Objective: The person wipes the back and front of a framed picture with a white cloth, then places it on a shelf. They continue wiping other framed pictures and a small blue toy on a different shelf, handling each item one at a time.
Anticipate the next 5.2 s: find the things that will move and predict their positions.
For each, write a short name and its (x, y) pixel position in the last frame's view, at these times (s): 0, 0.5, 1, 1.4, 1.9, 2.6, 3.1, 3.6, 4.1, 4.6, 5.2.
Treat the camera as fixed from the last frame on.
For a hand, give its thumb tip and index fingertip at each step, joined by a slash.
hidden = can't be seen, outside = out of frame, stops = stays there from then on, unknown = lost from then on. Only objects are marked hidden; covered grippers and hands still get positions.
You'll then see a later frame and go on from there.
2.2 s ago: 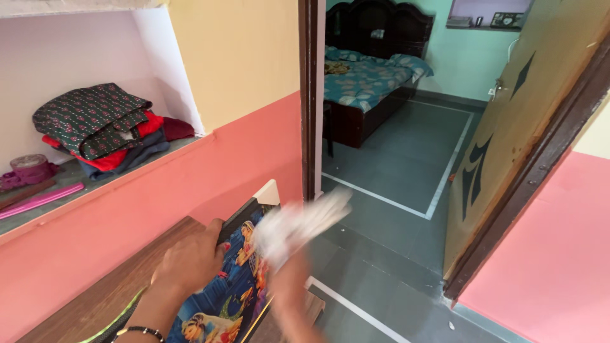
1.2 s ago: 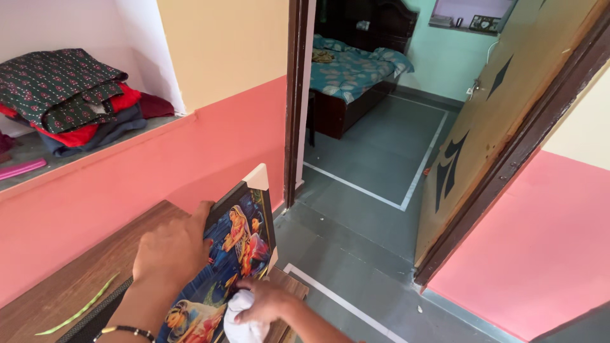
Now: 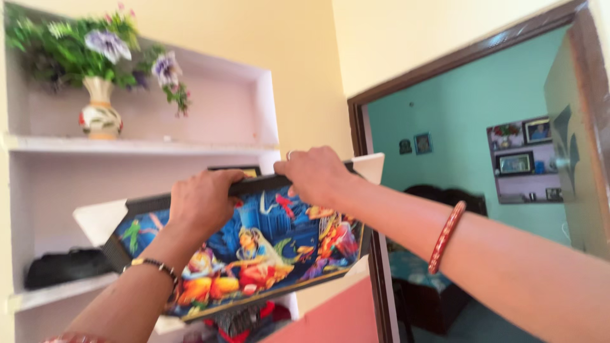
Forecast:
framed blue Radha-Krishna picture: (243, 243) (269, 127) (284, 113) (290, 116) (273, 141) (246, 147) (228, 138) (245, 143) (262, 120) (256, 106) (260, 97)
left hand: (236, 201)/(242, 179) (264, 85)/(266, 69) (278, 74)/(280, 61) (271, 75)/(278, 62) (250, 101)/(256, 83) (245, 116)/(242, 110) (219, 105)/(215, 97) (255, 117)/(246, 88) (282, 170)/(289, 125) (256, 148)/(280, 127) (259, 136)/(284, 113)
right hand: (291, 194)/(283, 174) (314, 85)/(311, 62) (322, 78)/(325, 60) (317, 80)/(323, 66) (284, 96)/(286, 90) (269, 116)/(269, 106) (280, 123)/(296, 105) (286, 116)/(287, 119) (301, 95)/(302, 99) (306, 93)/(308, 97) (306, 125)/(309, 118)

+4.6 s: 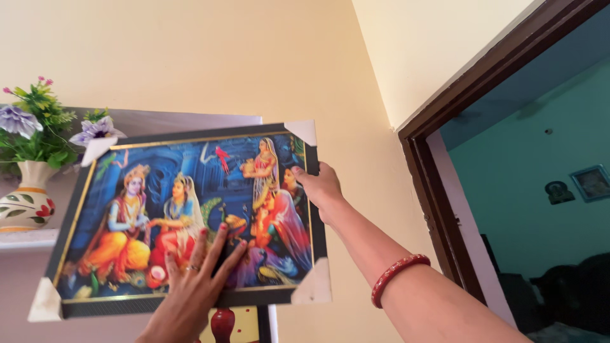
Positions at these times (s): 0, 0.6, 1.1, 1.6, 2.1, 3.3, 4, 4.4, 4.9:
framed blue Radha-Krishna picture: (191, 214) (188, 200) (198, 184) (199, 172) (189, 175) (186, 198) (188, 204) (180, 200) (171, 204)
left hand: (197, 290)/(244, 241) (203, 265)/(244, 217) (201, 248)/(247, 204) (202, 228)/(242, 191) (190, 221)/(226, 189) (192, 247)/(214, 203) (188, 246)/(213, 201) (214, 232)/(207, 203) (214, 226)/(205, 204)
right hand: (292, 171)/(304, 173) (293, 230)/(309, 211) (297, 216)/(315, 200) (286, 200)/(297, 190) (265, 196)/(279, 186) (248, 206)/(264, 191) (250, 205)/(263, 196) (248, 209)/(266, 187) (250, 217)/(258, 190)

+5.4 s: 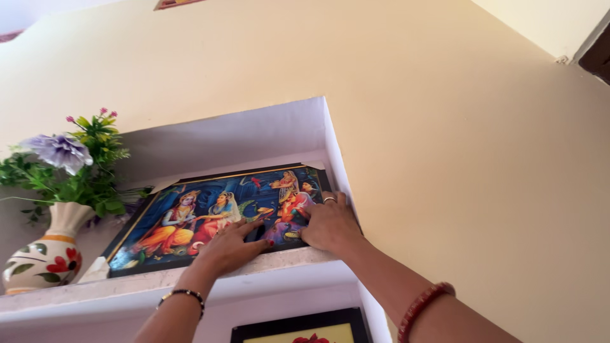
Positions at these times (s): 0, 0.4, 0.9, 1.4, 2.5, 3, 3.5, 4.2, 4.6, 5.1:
framed blue Radha-Krishna picture: (224, 217) (220, 224) (227, 221) (233, 213) (233, 211) (233, 213) (234, 208) (234, 211) (240, 211) (246, 203)
left hand: (271, 244)/(260, 220) (257, 250)/(244, 232) (195, 264)/(179, 251) (143, 263)/(104, 252) (209, 261)/(212, 243) (215, 256)/(177, 244) (214, 249)/(191, 251) (215, 238)/(212, 238) (217, 239)/(209, 250) (184, 247)/(122, 223)
right hand: (302, 233)/(306, 214) (288, 246)/(293, 227) (284, 250)/(286, 230) (234, 260)/(236, 223) (246, 256)/(242, 231) (245, 254)/(242, 232) (241, 246)/(241, 233) (246, 242)/(254, 239) (243, 243)/(255, 237) (203, 247)/(234, 245)

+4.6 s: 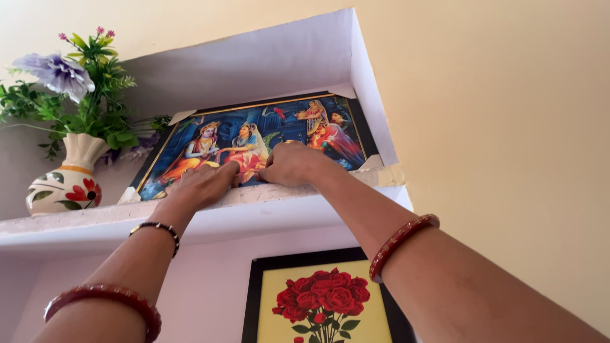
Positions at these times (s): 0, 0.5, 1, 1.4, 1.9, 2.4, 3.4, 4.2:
framed blue Radha-Krishna picture: (255, 146) (262, 138) (260, 139) (266, 140) (254, 140) (254, 140) (251, 167) (248, 166)
left hand: (233, 174)/(227, 185) (203, 183)/(143, 159) (176, 188)/(151, 180) (173, 187)/(151, 187) (192, 173)/(191, 180) (204, 180)/(210, 180) (291, 204)/(287, 199) (297, 195)/(316, 198)
right hand: (259, 177)/(272, 173) (220, 179)/(251, 180) (223, 176)/(248, 177) (226, 174)/(253, 175) (229, 178)/(241, 174) (227, 173)/(241, 175) (301, 200)/(316, 206) (366, 200)/(362, 191)

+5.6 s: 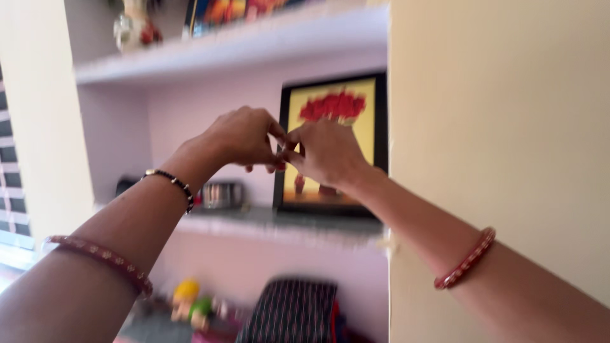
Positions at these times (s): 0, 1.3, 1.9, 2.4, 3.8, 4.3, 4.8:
white cloth: hidden hidden hidden outside (358, 124) (323, 199) (370, 121)

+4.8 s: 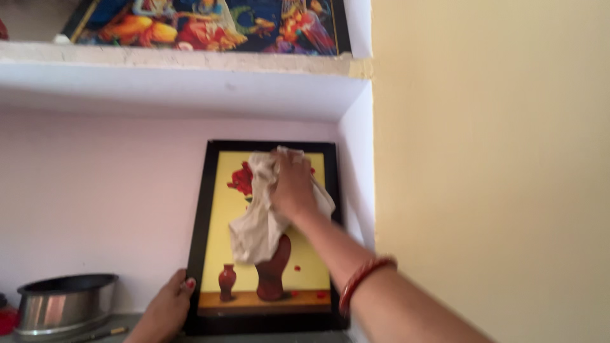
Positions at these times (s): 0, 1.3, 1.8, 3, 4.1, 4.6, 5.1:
white cloth: (270, 208) (231, 317) (287, 327) (205, 307) (276, 308) outside outside
left hand: (192, 279)/(188, 271) (165, 268)/(169, 282) (175, 274)/(177, 283) (189, 272)/(173, 274) (193, 287)/(177, 282) (180, 308)/(153, 280) outside
right hand: (270, 183)/(272, 155) outside outside/(275, 341) (238, 330)/(205, 327) (274, 326)/(282, 299) outside outside

